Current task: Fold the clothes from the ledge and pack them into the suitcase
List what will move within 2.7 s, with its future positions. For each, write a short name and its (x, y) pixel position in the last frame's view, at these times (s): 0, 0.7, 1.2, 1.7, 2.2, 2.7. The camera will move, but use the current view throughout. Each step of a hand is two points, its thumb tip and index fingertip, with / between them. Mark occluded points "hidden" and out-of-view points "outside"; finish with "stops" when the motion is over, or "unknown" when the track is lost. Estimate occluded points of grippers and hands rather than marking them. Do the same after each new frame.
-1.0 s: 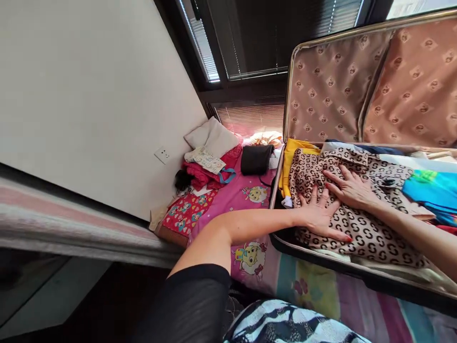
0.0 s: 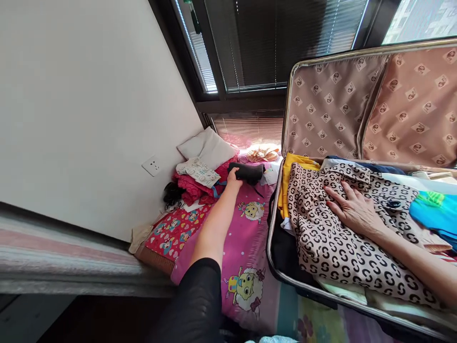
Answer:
folded dark gray garment: (281, 168) (413, 153) (451, 222) (423, 224) (429, 222) (446, 228)
right hand: (328, 199)/(326, 188) outside outside (403, 208)/(399, 194) (410, 204)/(403, 187) (389, 208)/(381, 195)

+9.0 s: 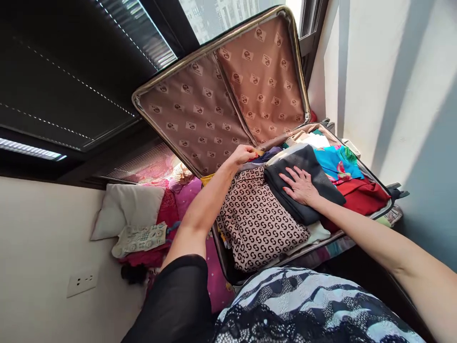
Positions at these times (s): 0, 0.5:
right hand: (285, 187)/(281, 175) (298, 200)/(300, 197)

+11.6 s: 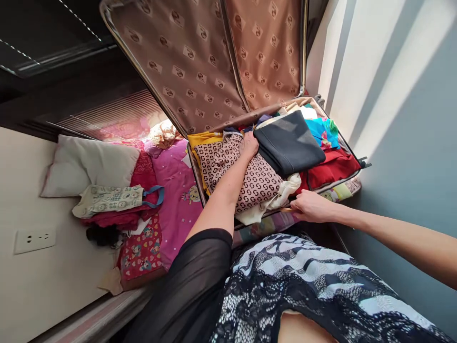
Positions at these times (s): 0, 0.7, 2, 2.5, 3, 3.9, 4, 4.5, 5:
tan suitcase strap with gray buckle clip: (287, 209) hidden hidden (308, 212) (274, 176) (276, 178) (276, 177) (270, 176) (269, 177)
left hand: (252, 138)/(254, 136) (252, 139)/(254, 136) (251, 138)/(253, 136) (249, 136)/(248, 131) (252, 124)/(254, 131) (253, 127)/(248, 127) (261, 139)/(256, 138) (259, 144)/(263, 142) (260, 150)/(263, 144)

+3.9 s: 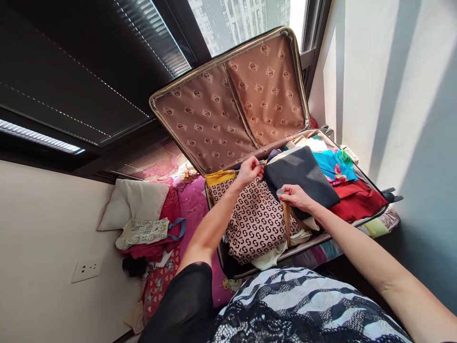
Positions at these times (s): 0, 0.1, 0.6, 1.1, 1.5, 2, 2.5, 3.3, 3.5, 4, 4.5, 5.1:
tan suitcase strap with gray buckle socket: (262, 164) (265, 168) (266, 169) (266, 171) stops
tan suitcase strap with gray buckle clip: (287, 217) (287, 216) (281, 214) (281, 214) (282, 217) (283, 218) (284, 219) (297, 233) (298, 232) (298, 234) (281, 223) (281, 220)
left hand: (262, 164)/(257, 165) (270, 175)/(266, 174) (270, 179)/(273, 176) (271, 184)/(273, 178) (270, 188)/(274, 186) unknown
right hand: (276, 197)/(282, 196) (277, 196)/(282, 195) (265, 194)/(274, 191) (264, 193)/(277, 187) (271, 202)/(277, 193) (273, 198)/(282, 191) (277, 196)/(280, 191) (305, 229)/(307, 230) (297, 228)/(300, 230) (297, 219)/(312, 227) (262, 199)/(272, 200) (263, 196)/(271, 197)

